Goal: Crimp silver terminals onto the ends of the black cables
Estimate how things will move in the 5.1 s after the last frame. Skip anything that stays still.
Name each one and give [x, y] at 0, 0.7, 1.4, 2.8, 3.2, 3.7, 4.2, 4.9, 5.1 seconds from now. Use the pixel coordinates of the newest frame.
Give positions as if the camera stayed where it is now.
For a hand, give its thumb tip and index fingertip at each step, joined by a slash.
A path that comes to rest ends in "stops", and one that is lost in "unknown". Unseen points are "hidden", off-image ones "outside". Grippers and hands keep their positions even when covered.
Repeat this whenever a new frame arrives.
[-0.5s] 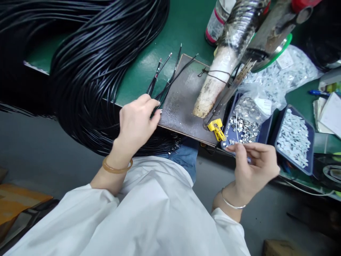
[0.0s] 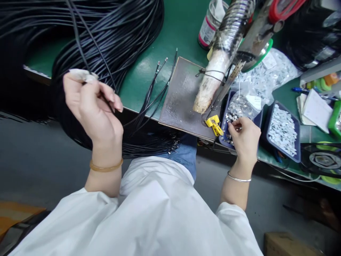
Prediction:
black cable: [107, 102] [184, 136] [191, 134] [191, 126] [191, 124] [191, 124] [190, 124] [191, 129] [190, 131]
small silver terminal: hidden [229, 125] [207, 131] [204, 123] [205, 121] [205, 122] [206, 122] [208, 125] [208, 127]
thin silver solder wire: [239, 103] hidden hidden hidden hidden hidden [220, 111] [218, 110] hidden
left hand: [107, 83]/[101, 84] [194, 129]/[197, 126] [210, 138]/[205, 136] [204, 125]/[202, 130] [203, 123]/[202, 127] [203, 124]/[201, 129] [205, 124]/[205, 127] [206, 130]/[206, 130] [204, 130]/[204, 133]
right hand: [231, 125]/[232, 128] [231, 127]/[233, 130] [208, 132]/[207, 132] [205, 132]/[207, 133] [207, 129]/[209, 129] [207, 130]/[209, 131] [207, 127]/[208, 127] [210, 128]/[212, 127] [209, 128]/[212, 129]

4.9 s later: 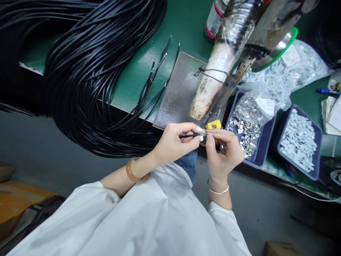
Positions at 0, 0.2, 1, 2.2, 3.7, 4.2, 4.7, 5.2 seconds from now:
black cable: [186, 136] [184, 137] [186, 131] [185, 135] [189, 158] hidden hidden hidden
black cable: [161, 92] [161, 92] [161, 92] [161, 92] [161, 92] [150, 106] [186, 143] [187, 140]
small silver terminal: [206, 133] [205, 135] [204, 128] [204, 136] [201, 163] hidden hidden hidden
small silver terminal: hidden hidden hidden hidden hidden hidden [223, 141] [204, 138]
thin silver solder wire: [218, 117] hidden hidden [225, 127] [253, 137] [245, 103] [240, 124] hidden
left hand: [203, 138]/[203, 138] [200, 138]/[200, 141] [202, 131]/[201, 133] [199, 139]/[196, 139] [195, 162]/[197, 165] [155, 106]/[158, 103] [200, 149]/[200, 149] [207, 148]/[196, 152]
right hand: [208, 135]/[210, 136] [207, 136]/[209, 137] [203, 134]/[204, 134] [206, 142]/[205, 140] [255, 147]/[268, 141] [231, 129]/[233, 132] [231, 142]/[237, 150] [205, 141]/[205, 141]

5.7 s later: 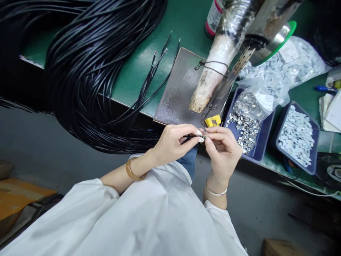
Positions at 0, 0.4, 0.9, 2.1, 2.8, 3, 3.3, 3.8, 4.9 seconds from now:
black cable: [190, 137] [183, 129] [183, 125] [187, 123] [185, 124] [186, 128] [184, 131] [186, 125] [183, 132]
small silver terminal: [205, 136] [200, 129] [200, 125] [203, 123] [203, 122] [205, 126] [206, 130] [205, 122] [204, 126]
thin silver solder wire: hidden hidden hidden [222, 112] [221, 112] [217, 113] hidden hidden [227, 118]
left hand: [201, 138]/[201, 140] [200, 131]/[198, 135] [198, 128]/[194, 134] [199, 125]/[199, 130] [198, 125]/[198, 131] [199, 131]/[201, 131] [198, 132]/[201, 137] [200, 125]/[203, 127] [198, 131]/[202, 131]
right hand: [204, 137]/[204, 137] [218, 134]/[216, 130] [206, 135]/[206, 134] [204, 130]/[206, 130] [203, 130]/[204, 130] [208, 128]/[210, 129] [211, 132]/[215, 131] [206, 129]/[206, 129] [222, 134]/[222, 132]

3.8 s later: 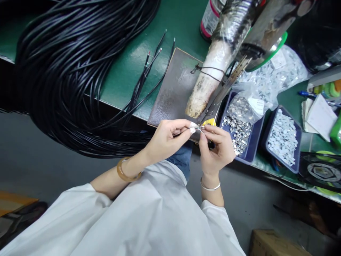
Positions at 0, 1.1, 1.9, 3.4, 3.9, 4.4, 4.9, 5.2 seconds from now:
black cable: [182, 130] [179, 138] [182, 129] hidden hidden hidden hidden hidden
black cable: [169, 61] [169, 61] [169, 61] [169, 61] [169, 61] [169, 61] [129, 77] [143, 112]
thin silver solder wire: hidden [222, 123] [215, 114] [217, 110] [217, 110] [217, 110] [228, 142] [256, 126]
right hand: [202, 134]/[203, 134] [218, 140]/[218, 137] [202, 134]/[203, 135] unknown

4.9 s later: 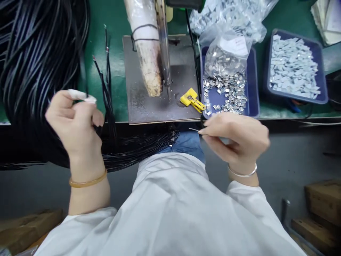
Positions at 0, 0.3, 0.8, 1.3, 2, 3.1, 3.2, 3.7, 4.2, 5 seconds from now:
black cable: [86, 89] [92, 116] [225, 159] [170, 122] [167, 126] [166, 129] [166, 130] [165, 131] [160, 123] [162, 118]
small silver terminal: hidden hidden hidden [230, 88] [178, 114] [177, 119] [177, 119] [179, 119] [171, 116] [173, 109]
thin silver solder wire: [204, 103] [241, 70] hidden hidden [193, 83] [191, 88] [191, 87] hidden hidden [193, 85]
left hand: [97, 100]/[86, 101] [84, 127]/[117, 121] [211, 160]/[221, 160] [165, 127]/[170, 129] [180, 120]/[181, 123] [174, 127]/[179, 128] [174, 127]/[178, 129] [173, 125]/[178, 131] [171, 116]/[171, 121] [170, 113]/[174, 117]
right hand: [203, 132]/[198, 140] [225, 93]/[221, 95] [218, 86]/[221, 92] [229, 89]/[230, 94] [184, 118]/[180, 116] [182, 123]/[178, 121] [181, 123]/[178, 122] [186, 116]/[184, 117] [177, 121]/[172, 119] [178, 117]/[174, 114]

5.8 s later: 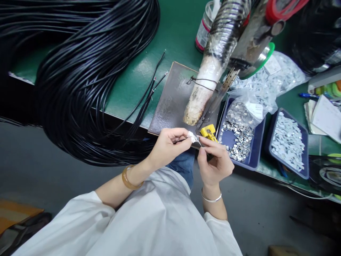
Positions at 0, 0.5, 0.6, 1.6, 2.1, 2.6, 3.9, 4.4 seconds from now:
black cable: [181, 139] [182, 136] [182, 135] [180, 136] [182, 144] [180, 140] [179, 140] [178, 147]
left hand: [196, 140]/[194, 144] [195, 138]/[195, 141] [195, 137]/[196, 141] [193, 137]/[196, 139] [195, 146]/[199, 148] [193, 139]/[197, 140] [190, 140]/[197, 138] [189, 146]/[199, 145]
right hand: [200, 148]/[202, 149] [199, 145]/[199, 150] [201, 145]/[201, 149] [197, 146]/[198, 148] [204, 144]/[206, 144] [198, 144]/[199, 143] [197, 147]/[198, 148] [193, 146]/[192, 148]

